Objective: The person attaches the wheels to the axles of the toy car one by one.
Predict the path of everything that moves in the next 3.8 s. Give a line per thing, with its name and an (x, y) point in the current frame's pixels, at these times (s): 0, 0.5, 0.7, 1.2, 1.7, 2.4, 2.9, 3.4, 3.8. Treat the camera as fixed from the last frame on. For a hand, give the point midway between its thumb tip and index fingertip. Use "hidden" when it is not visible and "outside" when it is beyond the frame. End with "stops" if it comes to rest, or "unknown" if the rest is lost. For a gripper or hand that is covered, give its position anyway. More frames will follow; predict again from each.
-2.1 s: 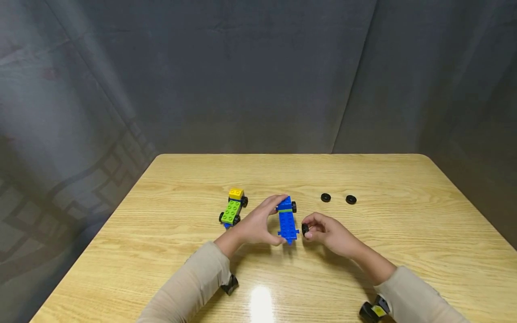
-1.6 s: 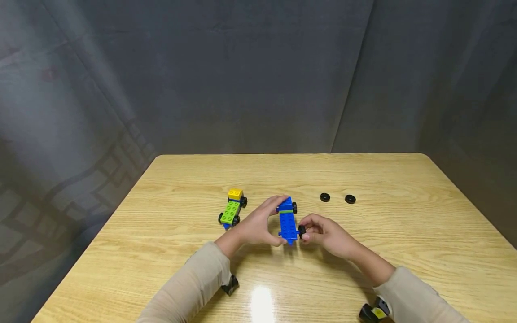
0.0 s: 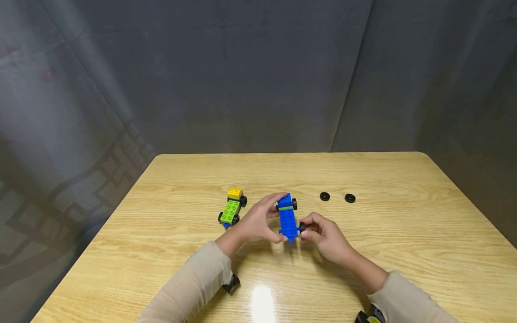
left hand: (291, 217) (292, 216) (292, 215) (291, 216) (293, 215) (295, 213) (294, 210) (286, 201) (284, 203)

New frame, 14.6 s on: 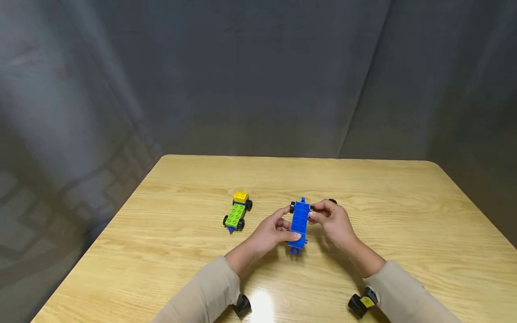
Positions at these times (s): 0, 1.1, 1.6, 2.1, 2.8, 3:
blue toy car: (299, 225) (295, 219) stops
black toy wheel: (312, 209) (306, 204) stops
left hand: (299, 221) (294, 215) (291, 214) stops
right hand: (314, 214) (319, 207) (330, 206) (341, 204) stops

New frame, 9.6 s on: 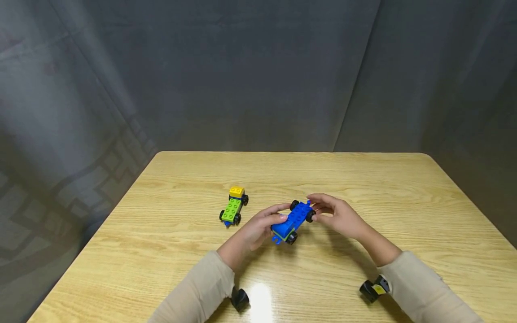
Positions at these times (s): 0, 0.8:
black toy wheel: (294, 205) (308, 204)
black toy wheel: (292, 238) (282, 224)
right hand: (313, 208) (318, 219)

